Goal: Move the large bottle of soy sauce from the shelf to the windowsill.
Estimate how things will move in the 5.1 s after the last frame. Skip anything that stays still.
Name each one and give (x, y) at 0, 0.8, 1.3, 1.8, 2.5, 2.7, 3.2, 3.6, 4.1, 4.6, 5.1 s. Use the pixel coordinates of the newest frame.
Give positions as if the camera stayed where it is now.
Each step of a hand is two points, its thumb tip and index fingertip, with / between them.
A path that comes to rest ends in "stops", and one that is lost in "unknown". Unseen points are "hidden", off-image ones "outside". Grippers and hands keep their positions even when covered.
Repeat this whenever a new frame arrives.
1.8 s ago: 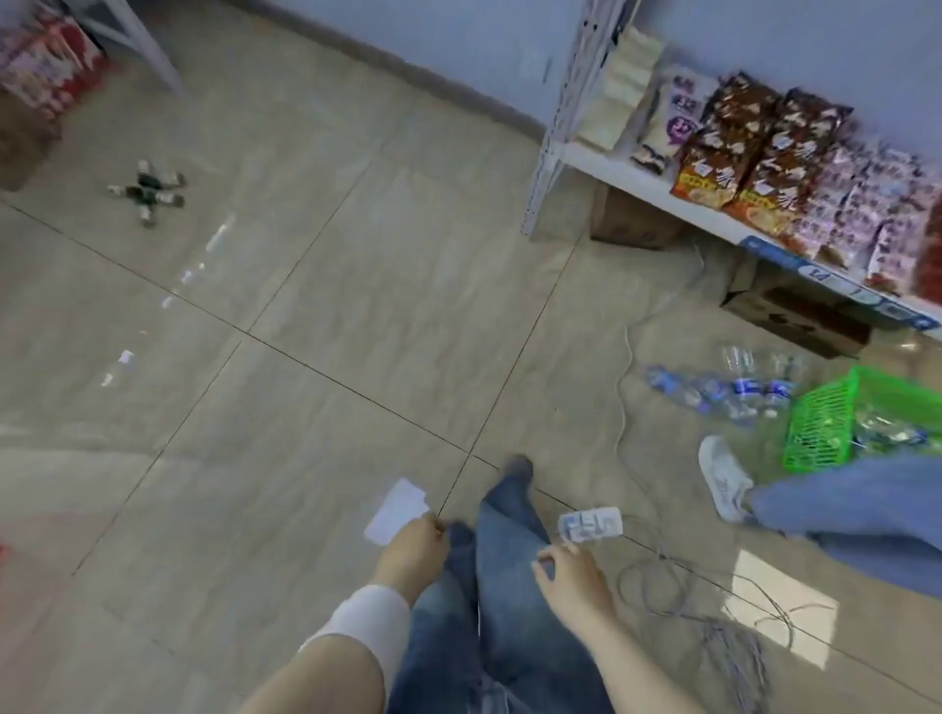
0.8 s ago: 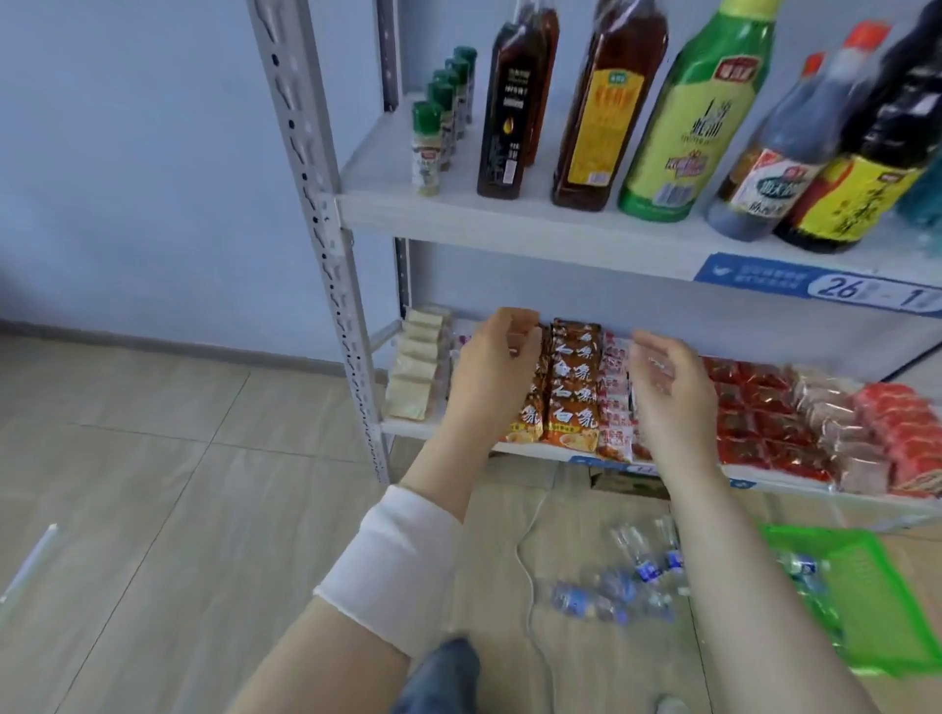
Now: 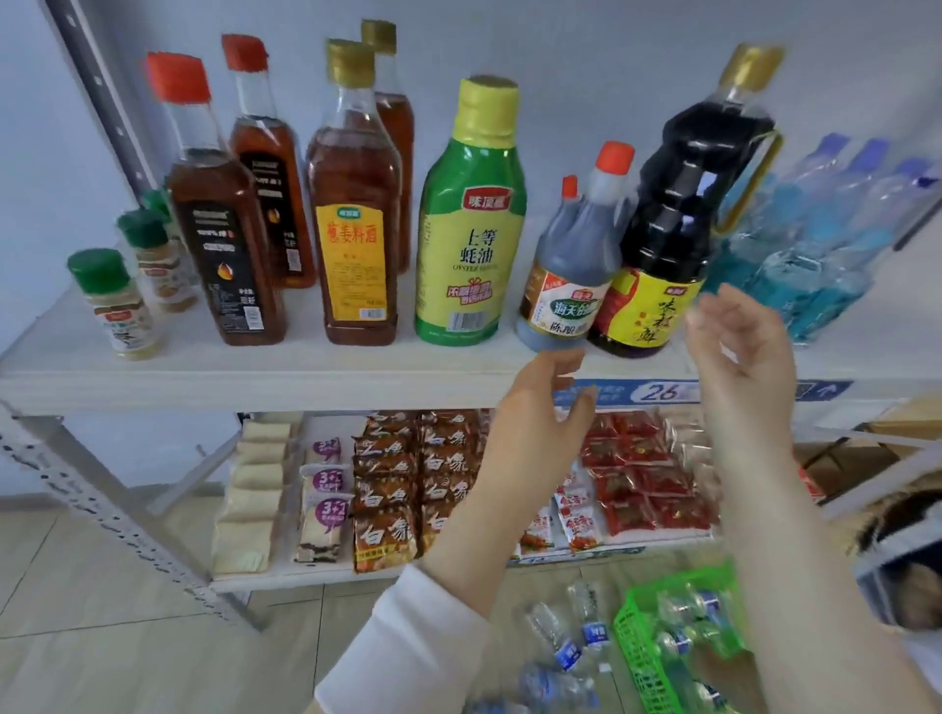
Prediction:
large dark soy sauce bottle with yellow label: (681, 213) (668, 213) (704, 236) (688, 282) outside hidden hidden hidden hidden hidden hidden
left hand: (591, 381)/(582, 347) (663, 346)/(621, 293) (693, 379)/(620, 316) (664, 483)/(588, 342) outside unknown
right hand: (686, 309)/(711, 287) (659, 269)/(694, 207) (696, 274)/(738, 225) (675, 347)/(732, 274) outside unknown

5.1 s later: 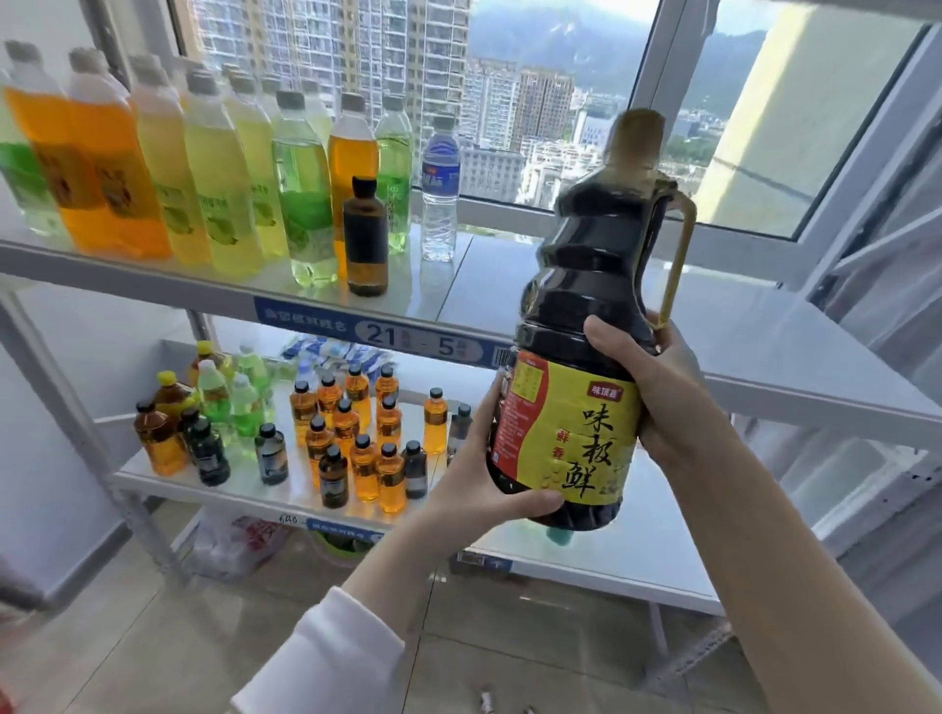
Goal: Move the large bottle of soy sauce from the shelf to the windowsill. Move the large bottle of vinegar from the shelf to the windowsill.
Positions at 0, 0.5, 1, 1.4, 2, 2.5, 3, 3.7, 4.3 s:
large dark soy sauce bottle with yellow label: (589, 331) (522, 209) (504, 197) (505, 204) (506, 212) (506, 215) (506, 214) (494, 264) hidden
left hand: (569, 495)/(510, 378) (498, 328)/(478, 255) (482, 314)/(467, 245) (478, 315)/(466, 245) (462, 258)/(457, 242) (460, 257)/(463, 243) (461, 258)/(462, 246) (523, 471)/(520, 439) outside
right hand: (582, 331)/(607, 306) (508, 203)/(543, 200) (482, 214)/(521, 193) (482, 226)/(519, 198) (535, 261)/(506, 260) (533, 265)/(516, 271) (531, 264)/(517, 270) (564, 497)/(590, 454) outside

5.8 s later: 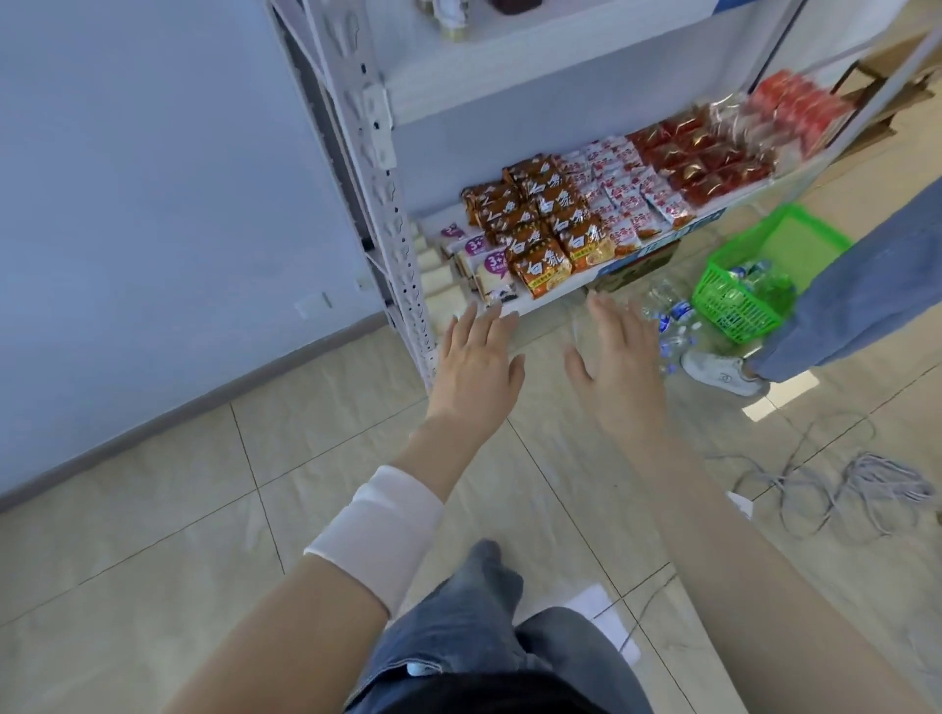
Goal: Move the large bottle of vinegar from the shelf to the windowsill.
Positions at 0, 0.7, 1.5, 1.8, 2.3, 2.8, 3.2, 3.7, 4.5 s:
vinegar jug with red caps: hidden outside outside outside outside outside outside (576, 127) outside
left hand: (515, 348)/(510, 299) (755, 85)/(741, 47) outside outside outside outside outside (656, 214)/(548, 204) (92, 675)/outside
right hand: (568, 346)/(593, 295) (825, 61)/(835, 27) outside outside outside outside outside (639, 99)/(513, 109) outside

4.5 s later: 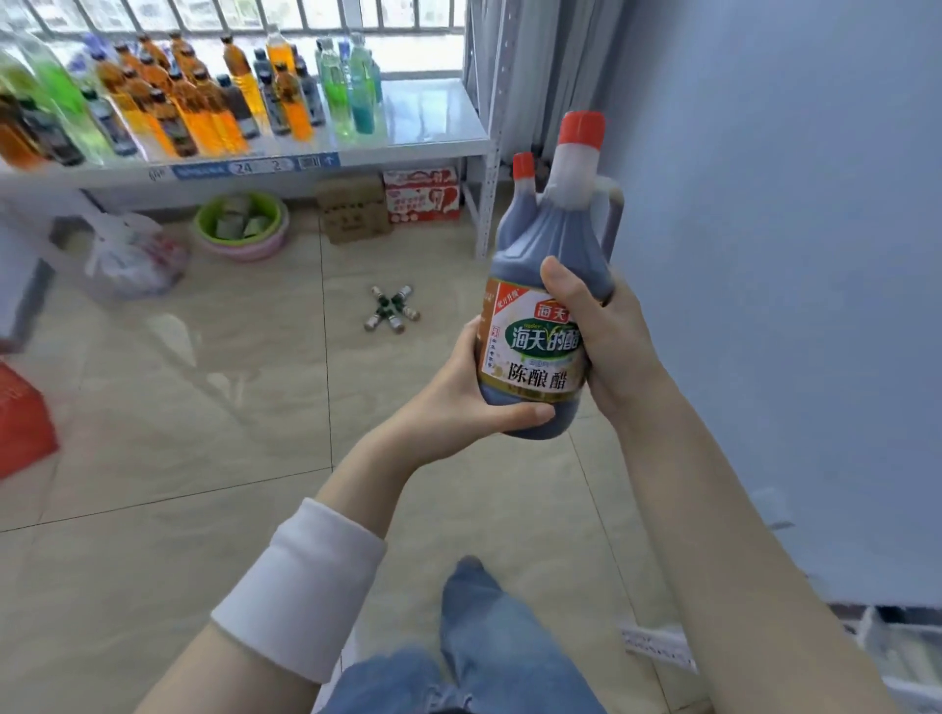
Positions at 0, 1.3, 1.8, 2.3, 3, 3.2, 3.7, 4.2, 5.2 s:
vinegar jug with red caps: (546, 294) outside outside outside outside outside outside outside outside
left hand: (552, 415)/(511, 319) outside outside outside outside outside outside outside outside
right hand: (536, 267)/(538, 258) outside outside outside outside outside outside outside outside

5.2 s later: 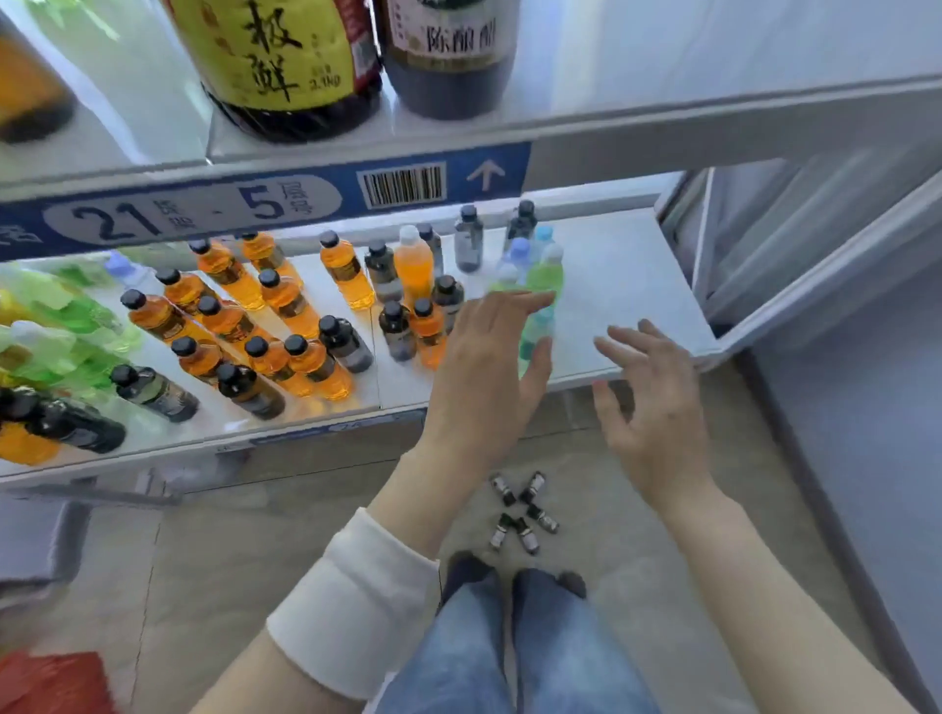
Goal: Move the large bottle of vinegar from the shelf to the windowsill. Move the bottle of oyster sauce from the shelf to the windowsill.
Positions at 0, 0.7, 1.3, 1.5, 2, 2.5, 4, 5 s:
left hand: (543, 336)/(543, 300) outside outside outside unknown
right hand: (601, 370)/(601, 343) outside outside outside unknown

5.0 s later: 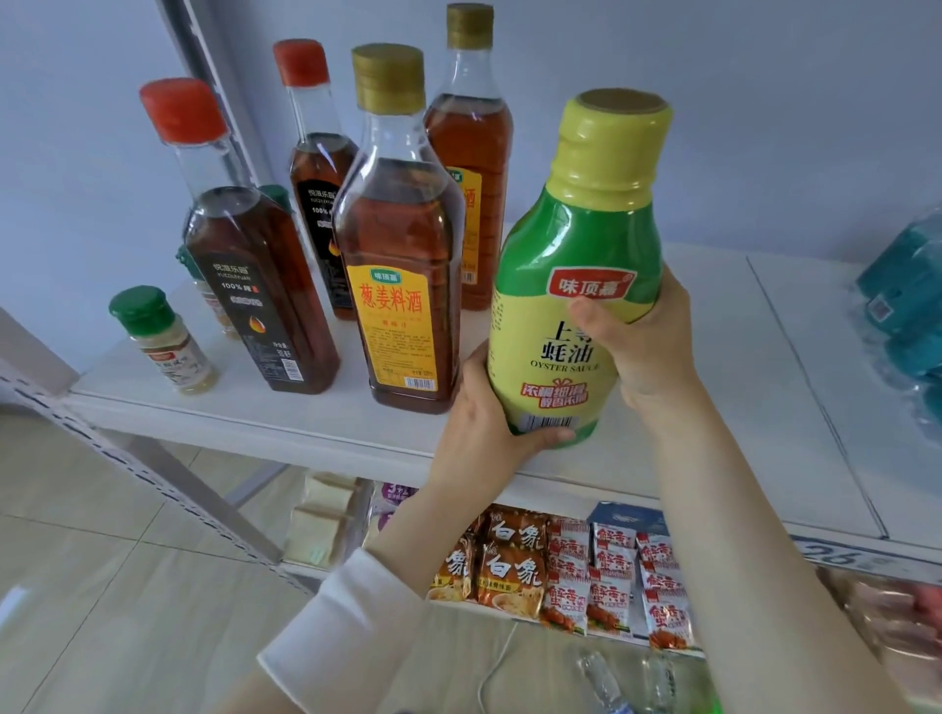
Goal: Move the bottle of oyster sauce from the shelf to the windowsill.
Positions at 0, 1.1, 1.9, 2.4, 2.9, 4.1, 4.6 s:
green oyster sauce bottle: (574, 291) outside outside outside outside outside outside
left hand: (571, 435)/(495, 345) outside outside outside outside unknown

